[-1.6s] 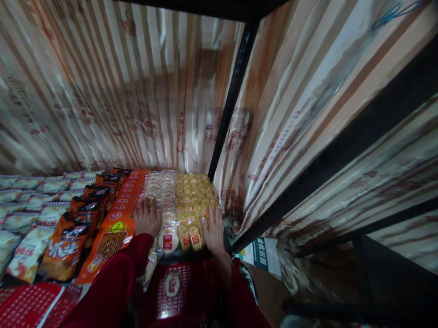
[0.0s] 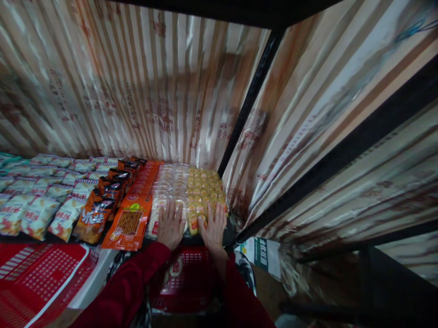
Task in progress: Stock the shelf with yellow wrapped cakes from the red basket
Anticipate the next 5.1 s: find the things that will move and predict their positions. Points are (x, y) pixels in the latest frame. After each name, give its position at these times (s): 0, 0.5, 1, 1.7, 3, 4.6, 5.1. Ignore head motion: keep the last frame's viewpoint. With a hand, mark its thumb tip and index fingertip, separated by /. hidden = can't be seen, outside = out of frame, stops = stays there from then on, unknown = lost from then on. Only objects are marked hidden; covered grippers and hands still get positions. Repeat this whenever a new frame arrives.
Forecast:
left hand: (183, 220)/(182, 206) (197, 225)/(197, 210) (201, 223)/(200, 209) (215, 209)/(215, 198) (221, 204)/(222, 197) (225, 197)/(224, 196) unknown
right hand: (201, 217)/(209, 204) (208, 218)/(219, 207) (214, 213)/(224, 205) (217, 214)/(225, 206) (219, 215)/(227, 203) (219, 212)/(224, 201) (219, 212)/(222, 201)

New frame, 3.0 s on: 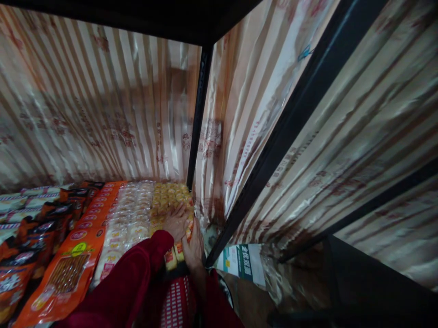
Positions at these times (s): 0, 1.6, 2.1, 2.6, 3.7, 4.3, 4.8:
left hand: (187, 220)/(189, 212) (193, 210)/(192, 210) unknown

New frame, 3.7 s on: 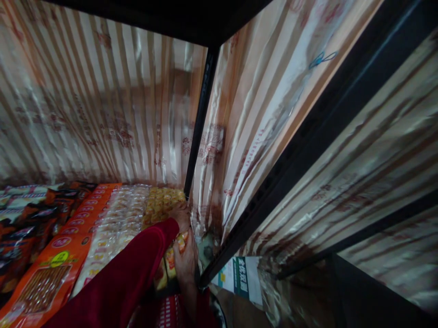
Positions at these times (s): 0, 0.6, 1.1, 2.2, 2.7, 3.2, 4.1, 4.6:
left hand: (189, 221)/(189, 222) (191, 218)/(190, 218) (178, 223)/(177, 208) (167, 273)/(162, 246) (159, 279)/(154, 252) (164, 291)/(168, 263) (170, 269)/(172, 247) (176, 263)/(175, 238)
right hand: (179, 241)/(187, 229) (178, 241)/(189, 229) (176, 240)/(189, 227) (176, 239)/(190, 227) (173, 243)/(186, 228) (183, 244)/(188, 231) (185, 257)/(191, 240) (182, 260)/(188, 242)

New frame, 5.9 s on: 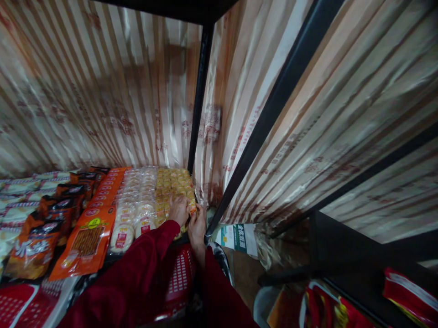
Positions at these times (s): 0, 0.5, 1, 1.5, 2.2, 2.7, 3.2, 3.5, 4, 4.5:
left hand: (188, 207)/(190, 205) (191, 205)/(191, 203) (178, 224)/(178, 212) (183, 230)/(181, 209) (184, 223)/(189, 205) (185, 218)/(188, 204) (186, 217)/(187, 206) (184, 219)/(186, 208) (184, 220)/(188, 205) (184, 202)/(184, 198)
right hand: (196, 214)/(195, 205) (194, 216)/(196, 204) (193, 215)/(197, 204) (193, 214)/(196, 204) (195, 213)/(196, 205) (194, 214)/(197, 204) (192, 216)/(197, 205) (192, 215)/(197, 205) (191, 207)/(197, 198) (192, 206)/(197, 197)

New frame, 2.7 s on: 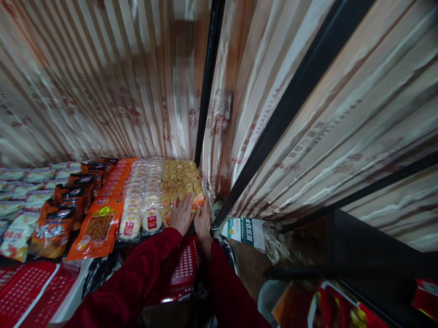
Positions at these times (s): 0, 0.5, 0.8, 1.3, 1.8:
left hand: (191, 210)/(194, 196) (192, 210)/(193, 198) (190, 211)/(193, 200) (190, 211)/(194, 198) (191, 194)/(191, 190)

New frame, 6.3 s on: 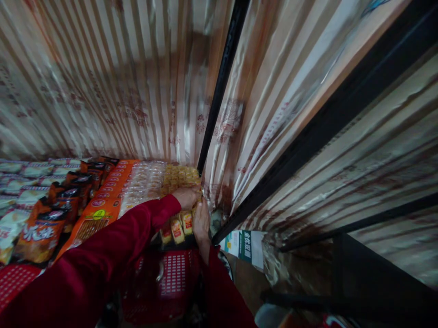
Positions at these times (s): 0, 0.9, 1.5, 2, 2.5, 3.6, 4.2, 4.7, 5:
yellow wrapped cake with red label: (196, 211) (197, 217) (196, 217) (196, 218) (195, 219) (195, 221) (196, 215) (195, 216) (195, 219)
left hand: (194, 201)/(198, 200) (173, 254)/(181, 239) (178, 243)/(179, 219) (174, 236)/(181, 215) (173, 245)/(177, 225) (160, 255)/(167, 238) (160, 257)/(165, 240) (160, 257)/(165, 240) (150, 259)/(153, 239)
right hand: (201, 205)/(202, 198) (190, 226)/(200, 214) (190, 226)/(199, 213) (191, 229)/(201, 215) (187, 240)/(185, 228) (180, 245)/(175, 231) (185, 231)/(194, 216) (182, 235)/(190, 220) (171, 242)/(173, 226)

